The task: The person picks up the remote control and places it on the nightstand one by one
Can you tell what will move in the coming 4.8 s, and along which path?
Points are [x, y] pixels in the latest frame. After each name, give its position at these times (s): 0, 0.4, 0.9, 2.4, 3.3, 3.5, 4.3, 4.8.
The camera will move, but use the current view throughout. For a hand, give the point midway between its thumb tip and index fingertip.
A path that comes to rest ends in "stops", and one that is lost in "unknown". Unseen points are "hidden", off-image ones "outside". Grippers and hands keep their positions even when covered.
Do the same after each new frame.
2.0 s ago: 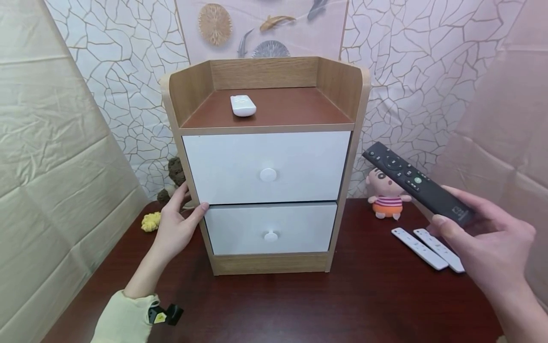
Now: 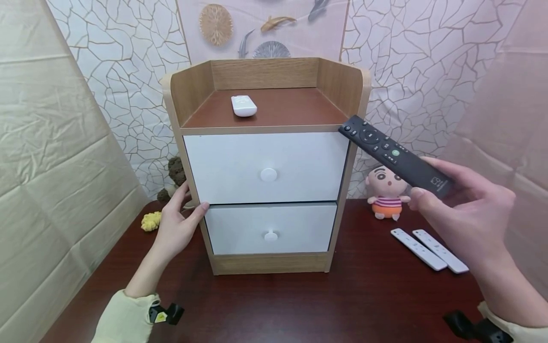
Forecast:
black remote control: [396, 156] [385, 151] [372, 132] [296, 88] [282, 84] [282, 85] [282, 89] [280, 89]
right hand: [422, 176] [412, 171] [398, 149] [317, 97] [298, 93] [298, 92] [296, 97] [295, 99]

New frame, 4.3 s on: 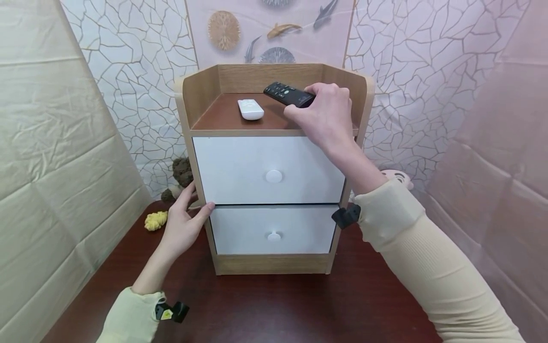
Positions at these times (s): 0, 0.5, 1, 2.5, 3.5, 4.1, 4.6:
black remote control: [289, 94] [288, 94] [286, 95] [273, 103] [271, 110] stops
right hand: [302, 102] [301, 104] [299, 105] [285, 115] [287, 114] [386, 136] [470, 188]

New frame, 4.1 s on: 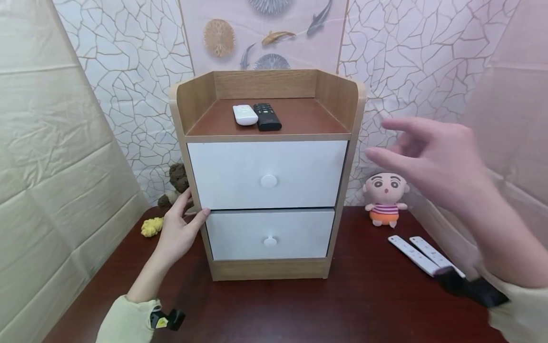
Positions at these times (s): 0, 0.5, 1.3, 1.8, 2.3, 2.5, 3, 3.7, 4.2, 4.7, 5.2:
right hand: [377, 140] [460, 190] [447, 242] [441, 261] [437, 263] [437, 265] [434, 267] [433, 267] [433, 268] [435, 267] [441, 262]

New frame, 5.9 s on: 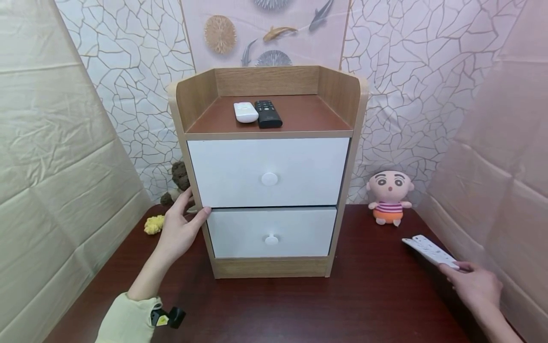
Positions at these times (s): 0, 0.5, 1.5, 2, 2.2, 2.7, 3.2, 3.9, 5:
slim white remote control: [430, 254] [431, 251] [433, 250] [432, 242] [434, 240] [438, 221] [428, 199] [416, 163] [334, 116]
right hand: [452, 263] [454, 260] [454, 261] [451, 255] [453, 253] [460, 238] [453, 217] [453, 189] [363, 130]

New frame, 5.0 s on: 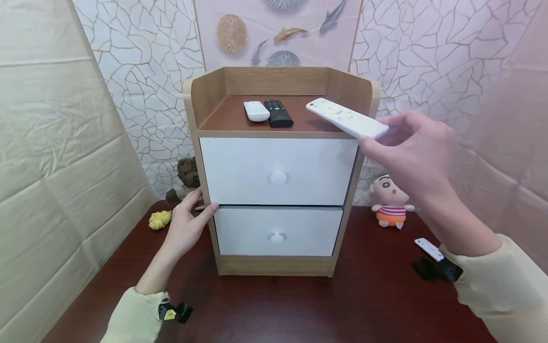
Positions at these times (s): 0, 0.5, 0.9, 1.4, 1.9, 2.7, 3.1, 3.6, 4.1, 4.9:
slim white remote control: [346, 118] [325, 116] [318, 116] [314, 111] stops
right hand: [374, 133] [349, 125] [339, 123] [331, 119] [326, 118] [320, 119] [323, 120] [338, 126] [435, 153] [456, 225]

